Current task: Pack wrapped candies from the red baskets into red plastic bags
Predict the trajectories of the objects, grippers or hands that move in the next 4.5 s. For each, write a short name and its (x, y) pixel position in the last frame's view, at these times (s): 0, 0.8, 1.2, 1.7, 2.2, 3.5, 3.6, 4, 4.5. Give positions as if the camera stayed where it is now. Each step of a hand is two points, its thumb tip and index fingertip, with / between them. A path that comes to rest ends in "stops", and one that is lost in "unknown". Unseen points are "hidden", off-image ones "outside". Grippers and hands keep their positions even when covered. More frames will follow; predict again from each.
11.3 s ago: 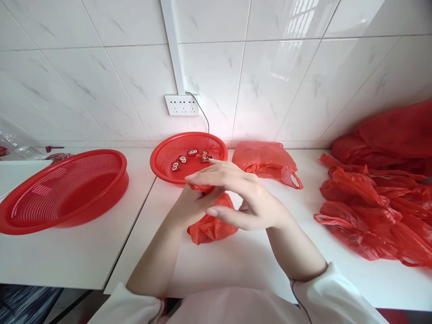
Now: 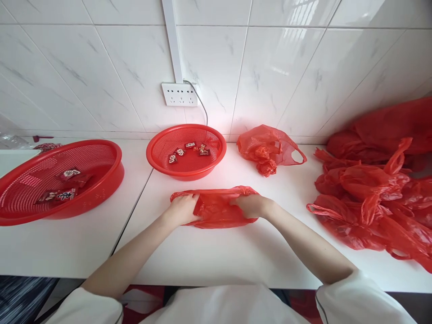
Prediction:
thin red plastic bag: (216, 208) (211, 206) (210, 205) (209, 201) stops
red perforated plastic basket: (186, 152) (186, 152) (185, 149) (177, 129) (201, 126) (199, 124) (195, 126) (187, 126) (194, 125)
dark red wrapped candy: (205, 153) (205, 153) (205, 153) (205, 153) (205, 179) (211, 200) stops
orange-red wrapped candy: (203, 148) (203, 148) (203, 148) (203, 148) (203, 148) (207, 175) (212, 180) (216, 185) (219, 201)
left hand: (204, 218)/(202, 200) (200, 192)/(203, 187) (191, 174)/(198, 173) (194, 182)/(196, 177) (202, 187)/(205, 180) (201, 187)/(207, 181) (201, 185)/(206, 179) (198, 183)/(203, 177) (200, 184)/(203, 177)
right hand: (241, 213)/(234, 211) (229, 209)/(220, 191) (217, 194)/(209, 183) (228, 177)/(221, 174) (208, 195)/(201, 177) (210, 192)/(204, 180) (213, 183)/(207, 182) (219, 180)/(216, 181) (221, 176)/(218, 179)

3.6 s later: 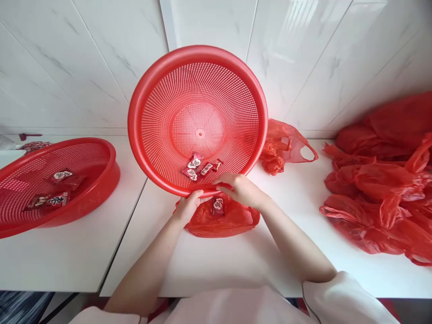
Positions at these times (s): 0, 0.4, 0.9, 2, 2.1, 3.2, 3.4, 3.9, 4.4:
red perforated plastic basket: (198, 122) (188, 121) (196, 121) (206, 118) (199, 116) (207, 124) stops
orange-red wrapped candy: (220, 186) (224, 191) (226, 207) stops
red candy with white label: (191, 174) (191, 174) (191, 174) (219, 184) (221, 187) (207, 214) stops
small red wrapped candy: (217, 165) (217, 165) (217, 165) (217, 165) (217, 165) (219, 177) (223, 178) (224, 188) (236, 216)
right hand: (219, 187)/(212, 185) (225, 183)/(222, 184) (227, 179)/(224, 181) (221, 190)/(211, 172) (222, 195)/(210, 178) (222, 189)/(213, 170) (224, 181)/(216, 169) (223, 184)/(216, 169) (232, 201)/(231, 205)

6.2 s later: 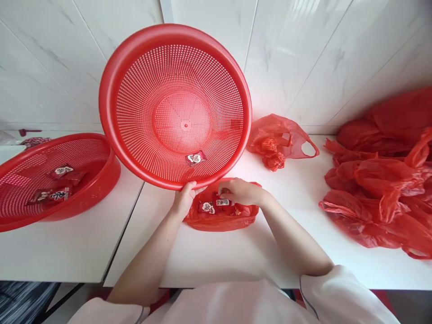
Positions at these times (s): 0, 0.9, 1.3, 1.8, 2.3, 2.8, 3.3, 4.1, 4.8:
red perforated plastic basket: (176, 109) (173, 107) (227, 115) (206, 126) (196, 118) (193, 125) (168, 137) (195, 128) (232, 86)
red perforated plastic basket: (53, 180) (53, 180) (53, 180) (53, 180) (53, 180) (53, 180) (53, 180) (53, 180) (95, 151)
narrow red and white candy: (223, 202) (207, 198) stops
red candy with white label: (195, 158) (195, 158) (214, 166) (219, 179) (222, 207) stops
left hand: (196, 181)/(197, 168) (196, 180)/(196, 166) (209, 192)/(211, 183) (205, 186)/(212, 183) (201, 183)/(206, 179) (186, 178)/(190, 179) (165, 173)/(167, 171) (153, 168)/(164, 167) (130, 178)/(109, 177)
right hand: (224, 196)/(223, 200) (224, 182)/(220, 187) (216, 183)/(213, 163) (224, 181)/(216, 182) (230, 192)/(225, 193) (235, 170)/(232, 160) (232, 171)/(227, 155) (232, 166)/(233, 157) (263, 148)/(270, 138)

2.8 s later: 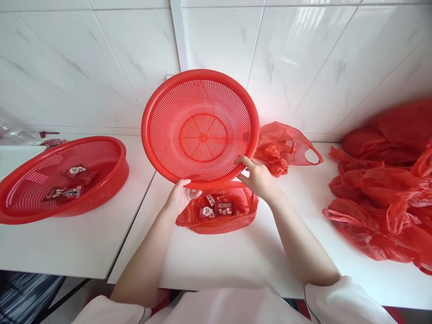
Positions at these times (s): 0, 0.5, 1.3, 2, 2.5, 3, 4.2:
red perforated plastic basket: (200, 131) (177, 141) (202, 133) (236, 97) (75, 198) (41, 210) (64, 173)
red perforated plastic basket: (63, 179) (63, 179) (63, 179) (111, 152) hidden hidden (207, 144)
left hand: (191, 180)/(195, 181) (171, 174)/(173, 173) (161, 169)/(171, 168) (139, 178)/(120, 177) unknown
right hand: (239, 174)/(236, 165) (235, 175)/(231, 159) (235, 169)/(236, 161) (266, 153)/(273, 144) (211, 190)/(210, 179) (121, 207)/(124, 194) (262, 184)/(257, 174)

